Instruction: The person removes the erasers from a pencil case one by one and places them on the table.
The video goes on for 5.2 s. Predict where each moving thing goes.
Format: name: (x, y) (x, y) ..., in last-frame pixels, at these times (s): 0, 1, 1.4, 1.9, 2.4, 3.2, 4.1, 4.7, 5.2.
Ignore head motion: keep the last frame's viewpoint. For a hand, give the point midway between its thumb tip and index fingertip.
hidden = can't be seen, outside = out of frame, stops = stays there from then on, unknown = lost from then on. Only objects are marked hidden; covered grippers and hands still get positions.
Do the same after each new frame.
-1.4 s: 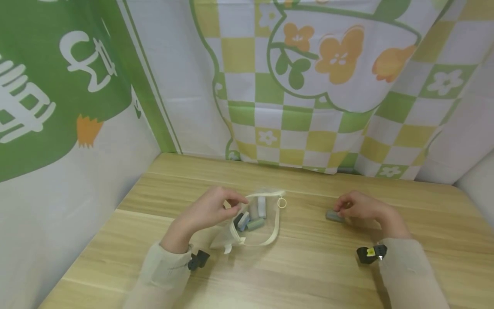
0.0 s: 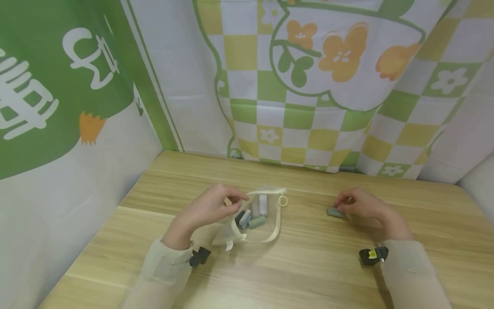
right hand: (326, 206) (322, 199) (313, 200) (302, 202) (290, 203) (269, 209) (255, 218) (250, 223) (250, 223)

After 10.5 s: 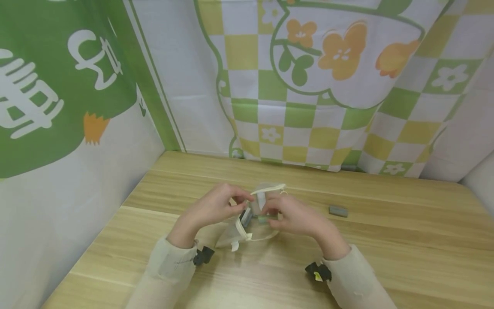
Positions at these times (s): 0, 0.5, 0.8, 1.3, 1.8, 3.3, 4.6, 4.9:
green eraser: (266, 220) (268, 220) (270, 218) (276, 213) (281, 210) (295, 205) (309, 199) (314, 199)
right hand: (259, 217) (262, 216) (263, 216) (269, 213) (274, 210) (287, 204) (303, 197) (308, 197)

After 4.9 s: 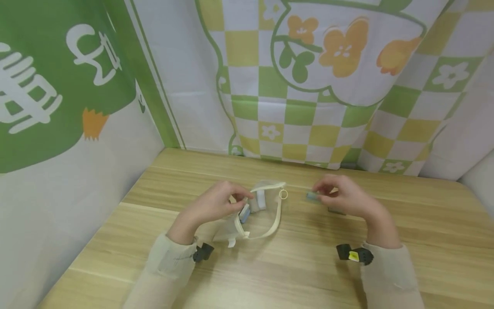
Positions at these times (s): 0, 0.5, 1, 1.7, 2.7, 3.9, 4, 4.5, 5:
green eraser: (314, 197) (323, 196) (330, 197) (342, 200) (355, 205) (358, 215) stops
right hand: (308, 194) (316, 194) (323, 194) (335, 197) (348, 200) (346, 210) stops

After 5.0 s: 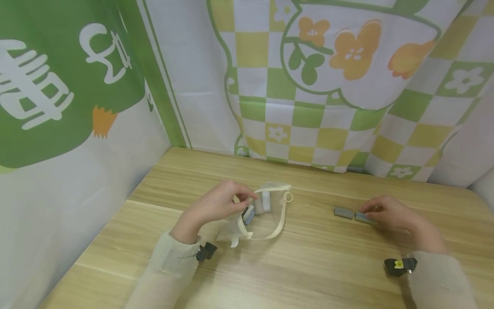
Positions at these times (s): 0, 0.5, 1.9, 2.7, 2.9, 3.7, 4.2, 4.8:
right hand: (353, 213) (351, 206) (331, 194) (313, 194) (309, 195) (294, 198) (284, 201) (273, 205)

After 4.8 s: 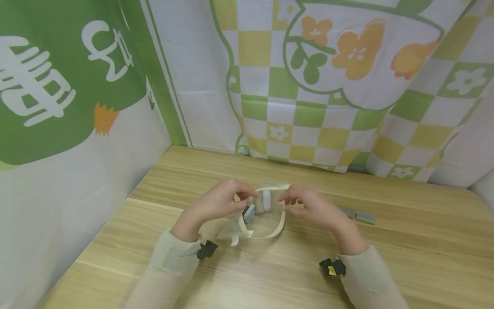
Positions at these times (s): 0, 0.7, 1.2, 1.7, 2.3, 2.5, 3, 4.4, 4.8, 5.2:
right hand: (274, 204) (262, 208) (253, 212) (249, 212) (248, 211) (247, 211) (246, 210) (245, 211) stops

